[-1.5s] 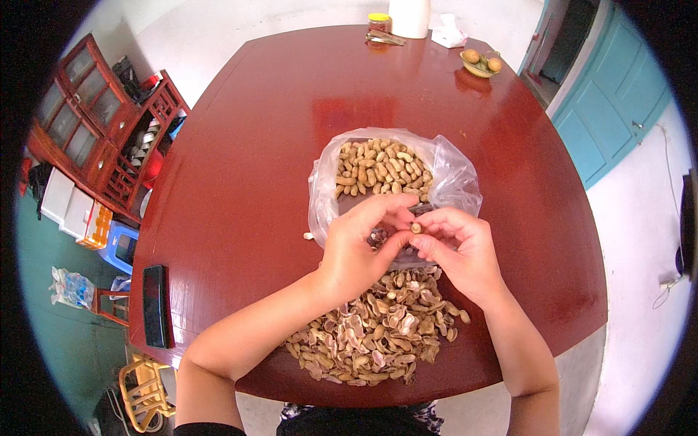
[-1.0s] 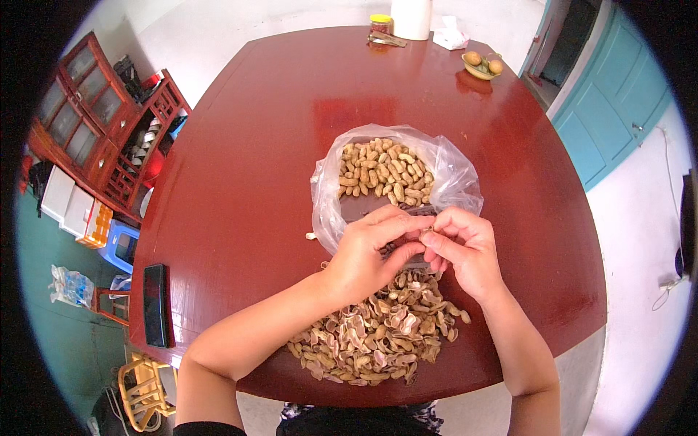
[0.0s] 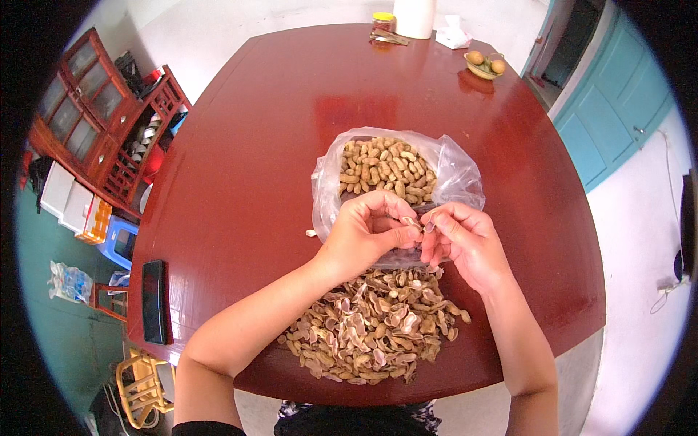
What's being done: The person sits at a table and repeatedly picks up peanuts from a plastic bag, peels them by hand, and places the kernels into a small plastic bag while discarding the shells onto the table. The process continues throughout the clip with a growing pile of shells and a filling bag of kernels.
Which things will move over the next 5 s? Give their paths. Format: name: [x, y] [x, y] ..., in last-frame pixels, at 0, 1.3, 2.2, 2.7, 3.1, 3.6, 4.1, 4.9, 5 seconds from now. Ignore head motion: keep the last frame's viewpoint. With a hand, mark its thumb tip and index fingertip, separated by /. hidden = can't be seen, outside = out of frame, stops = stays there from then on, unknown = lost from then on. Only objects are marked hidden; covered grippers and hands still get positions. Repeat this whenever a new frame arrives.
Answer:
peanut in shell: [418, 226] [438, 220] hidden hidden hidden hidden hidden hidden hidden
left hand: [415, 233]/[408, 222] [381, 203]/[393, 192] [379, 214]/[390, 201] [407, 220]/[408, 188] [391, 198]/[406, 210] [416, 230]/[405, 239] [400, 206]/[401, 223] [402, 218]/[394, 222] [406, 221]/[398, 222]
right hand: [439, 215]/[428, 226] [442, 216]/[443, 223] [421, 248]/[428, 245] [423, 230]/[417, 212] [426, 229]/[428, 233] [423, 233]/[420, 236] [430, 222]/[426, 224] [432, 226]/[426, 218] [428, 227]/[423, 219]

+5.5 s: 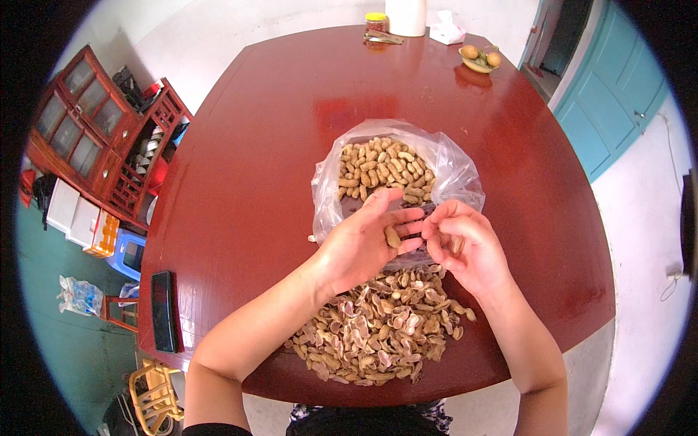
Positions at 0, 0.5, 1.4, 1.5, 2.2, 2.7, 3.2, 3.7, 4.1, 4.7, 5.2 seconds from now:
peanut in shell: [392, 237] [414, 235] [419, 229] [422, 227] [418, 225] [414, 224] [419, 222] [431, 216] hidden hidden hidden
left hand: [377, 187]/[408, 193] [404, 215]/[413, 206] [418, 244]/[422, 219] [414, 240]/[418, 217] [413, 232]/[415, 217] [406, 222]/[411, 212] [410, 227]/[417, 210] [366, 207]/[385, 183] [352, 210]/[370, 187] [355, 212]/[372, 200] [360, 229]/[364, 218]
right hand: [438, 219]/[436, 220] [410, 246]/[419, 239] [426, 229]/[426, 235] [430, 225]/[428, 232] [426, 225]/[424, 228] [419, 233]/[416, 223] [420, 230]/[417, 220] [428, 229]/[426, 223] [410, 325]/[406, 312] [407, 315]/[405, 302] [415, 268]/[417, 262]

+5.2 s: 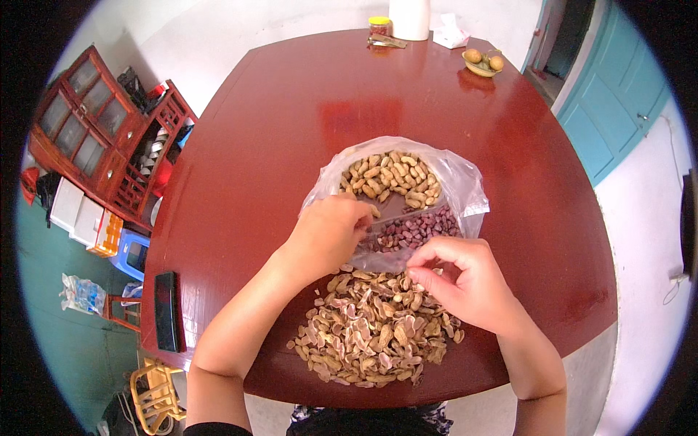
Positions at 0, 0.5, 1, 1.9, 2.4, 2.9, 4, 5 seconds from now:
peanut in shell: [373, 211] [419, 229] [431, 222] [421, 224] [419, 225] [423, 225] [419, 226] hidden
left hand: [363, 232]/[368, 222] [412, 237]/[414, 229] [415, 230]/[419, 223] [409, 222]/[411, 222] [406, 224]/[407, 220] [415, 227]/[417, 222] [415, 232]/[416, 220] [368, 216]/[377, 205]
right hand: [418, 271]/[419, 266] [425, 238]/[422, 228] [430, 229]/[428, 223] [432, 229]/[430, 221] [427, 232]/[422, 225] [428, 229]/[425, 225] [427, 229]/[424, 225] [416, 336]/[420, 321]

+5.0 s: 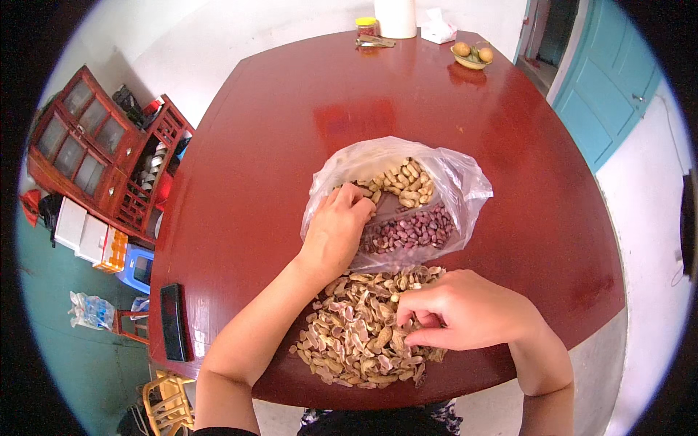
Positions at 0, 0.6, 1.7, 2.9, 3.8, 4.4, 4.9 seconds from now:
peanut in shell: hidden [409, 217] [420, 227] [425, 220] [418, 228] [421, 220] [435, 217]
left hand: [364, 218]/[371, 207] [402, 222]/[402, 211] [415, 235]/[411, 235] [401, 219]/[400, 222] [411, 232]/[408, 237] [398, 226]/[403, 218] [414, 230]/[411, 229]
right hand: [414, 336]/[418, 321] [419, 232]/[417, 222] [424, 230]/[420, 229] [434, 216]/[422, 210] [424, 231]/[417, 223] [431, 224]/[425, 219] [445, 210]/[441, 208]

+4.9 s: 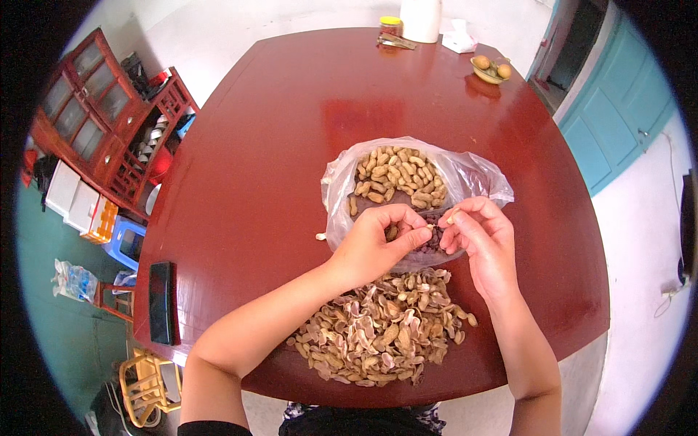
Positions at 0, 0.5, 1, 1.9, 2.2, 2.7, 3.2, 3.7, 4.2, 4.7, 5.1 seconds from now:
long peanut in shell: [392, 231] [401, 237] [410, 234] [427, 229] [428, 229] [447, 217] [437, 224] [433, 229] [426, 222] [425, 217] [437, 255]
left hand: [426, 231]/[422, 230] [390, 200]/[408, 186] [390, 208]/[397, 194] [390, 243]/[393, 236] [394, 243]/[396, 236] [425, 275]/[429, 270] [426, 235]/[424, 229] [425, 238]/[422, 247] [413, 212]/[420, 223] [425, 230]/[418, 235] [425, 268]/[423, 257]
right hand: [459, 215]/[455, 212] [429, 284]/[424, 269] [427, 249]/[424, 234] [432, 240]/[435, 233] [433, 238]/[436, 231] [453, 224]/[450, 222] [447, 227]/[439, 219] [440, 230]/[431, 227] [439, 226]/[429, 216] [438, 229]/[435, 219] [453, 231]/[449, 213]

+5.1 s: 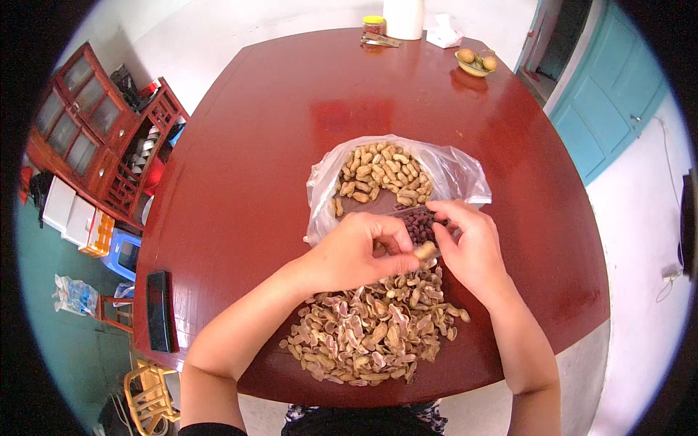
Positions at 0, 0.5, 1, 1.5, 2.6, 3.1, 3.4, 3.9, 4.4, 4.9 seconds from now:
peanut in shell: hidden [393, 230] [419, 226] [418, 228] [425, 219] [417, 228] hidden hidden hidden hidden
left hand: [413, 265]/[411, 255] [394, 234]/[405, 192] [409, 231]/[410, 216] [407, 225]/[407, 216] [396, 218]/[394, 211] [410, 239]/[405, 227] [348, 206]/[352, 183] [363, 208]/[368, 195] [397, 226]/[403, 216] [378, 198]/[393, 201]
right hand: [441, 227]/[436, 208] [432, 236]/[430, 218] [423, 233]/[426, 225] [419, 234]/[420, 230] [425, 225]/[425, 223] [420, 234]/[425, 230] [415, 287]/[420, 282] [415, 250]/[418, 247] [418, 233]/[421, 218] [423, 222]/[418, 216]

